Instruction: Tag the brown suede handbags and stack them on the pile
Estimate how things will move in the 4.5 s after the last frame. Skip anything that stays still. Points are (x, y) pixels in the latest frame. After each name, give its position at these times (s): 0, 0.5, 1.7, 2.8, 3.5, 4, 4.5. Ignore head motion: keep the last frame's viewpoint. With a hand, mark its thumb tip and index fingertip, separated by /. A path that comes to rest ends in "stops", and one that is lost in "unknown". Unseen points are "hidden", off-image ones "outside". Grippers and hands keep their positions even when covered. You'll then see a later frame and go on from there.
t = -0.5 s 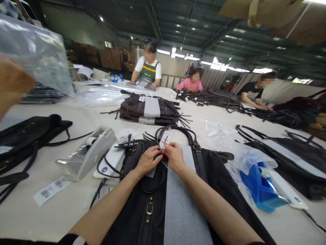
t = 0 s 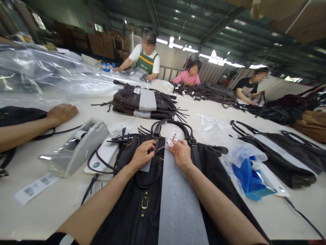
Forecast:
white hang tag in plastic sleeve: (174, 138) (176, 147) (178, 144) hidden hidden (155, 150) (156, 149)
left hand: (152, 152)/(155, 152) (153, 149)/(155, 149) (156, 150)/(159, 147) (156, 138)/(159, 137) (151, 131)/(152, 132) (147, 128)/(149, 128) (148, 129)/(150, 130)
right hand: (173, 142)/(178, 142) (173, 149)/(175, 156) (156, 139)/(158, 145) (156, 137)/(159, 141) (158, 142)/(159, 140) (154, 132)/(153, 130) (154, 130)/(153, 131)

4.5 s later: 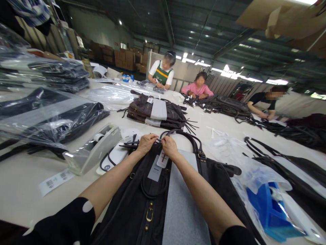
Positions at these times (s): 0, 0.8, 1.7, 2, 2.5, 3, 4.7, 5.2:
white hang tag in plastic sleeve: (163, 159) (165, 157) (162, 151) (162, 151) (162, 150) (151, 152) (157, 163) (157, 163)
left hand: (157, 138)/(159, 139) (160, 142)/(160, 143) (159, 152)/(157, 153) (161, 158)/(160, 157) (168, 159)/(167, 151) (153, 158)/(152, 158) unknown
right hand: (163, 139)/(162, 140) (162, 145)/(164, 144) (162, 154)/(161, 153) (161, 153)/(162, 151) (163, 149)/(162, 151) (171, 150)/(170, 149) (251, 225)/(240, 228) (256, 240)/(244, 230)

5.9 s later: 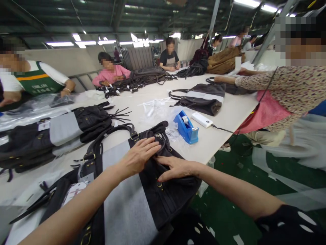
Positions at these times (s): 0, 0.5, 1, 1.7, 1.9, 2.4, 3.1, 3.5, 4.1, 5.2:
brown suede handbag with white wrap: (125, 191) (124, 194) (123, 195) (125, 193) (126, 191) (130, 189) (126, 194) (124, 197) (122, 202) (102, 219)
white hang tag in plastic sleeve: (74, 193) (74, 193) (74, 193) (74, 193) (74, 193) (74, 193) (74, 193) (63, 205) (30, 230) (30, 230)
left hand: (145, 157)/(155, 153) (148, 159)/(155, 160) (147, 158)/(149, 162) (151, 155)/(153, 154) (155, 152)/(157, 151) (154, 148)/(156, 148) (166, 151)/(165, 144) (61, 203)/(62, 196) (54, 243)/outside (65, 214)/(72, 195)
right hand: (160, 183)/(150, 164) (162, 155)/(157, 149) (155, 143)/(153, 141) (175, 166)/(171, 166) (172, 175)/(171, 175) (198, 180)/(183, 176) (164, 157)/(167, 149) (165, 159)/(166, 153) unknown

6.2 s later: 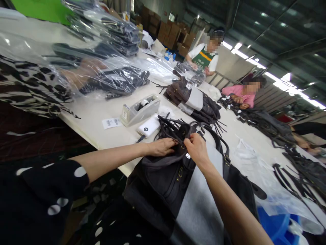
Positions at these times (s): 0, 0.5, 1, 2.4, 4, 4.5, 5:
brown suede handbag with white wrap: (196, 191) (199, 195) (203, 191) (199, 189) hidden (220, 189) (229, 196)
left hand: (174, 153)/(180, 149) (179, 146)/(184, 139) (185, 135)/(185, 133) (164, 155)/(166, 157) unknown
right hand: (187, 139)/(187, 140) (192, 143)/(191, 144) (192, 144)/(192, 145) (173, 140)/(174, 134) unknown

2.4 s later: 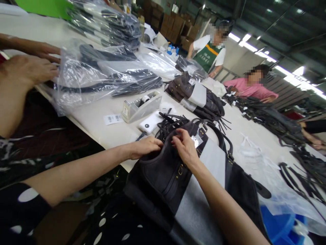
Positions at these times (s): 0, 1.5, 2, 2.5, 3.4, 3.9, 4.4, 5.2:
brown suede handbag with white wrap: (199, 187) hidden (207, 178) (213, 185) (236, 173) (255, 52) (200, 92) (202, 91)
brown suede handbag with white wrap: hidden (170, 218) (170, 218) (170, 218) (170, 218) (170, 218) (170, 218) (189, 185)

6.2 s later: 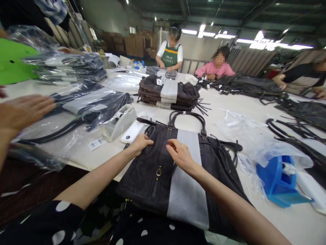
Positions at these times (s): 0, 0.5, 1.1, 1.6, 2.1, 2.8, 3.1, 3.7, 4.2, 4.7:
brown suede handbag with white wrap: (186, 180) (191, 180) (193, 178) (195, 180) (187, 182) (194, 182) (194, 181) (191, 177) stops
left hand: (156, 142)/(154, 141) (158, 140)/(162, 136) (165, 143)/(165, 142) (165, 141)/(166, 141) (152, 134)/(152, 134) (161, 151)/(165, 134) (161, 152)/(167, 140) (148, 168)/(156, 163) (150, 177)/(152, 178) (148, 177)/(153, 178)
right hand: (167, 145)/(166, 143) (168, 135)/(167, 138) (172, 132)/(172, 136) (173, 132)/(173, 136) (170, 134)/(169, 136) (164, 130)/(163, 131) (160, 134)/(161, 133) (158, 134)/(160, 131) (158, 130)/(160, 128) (152, 137)/(154, 133)

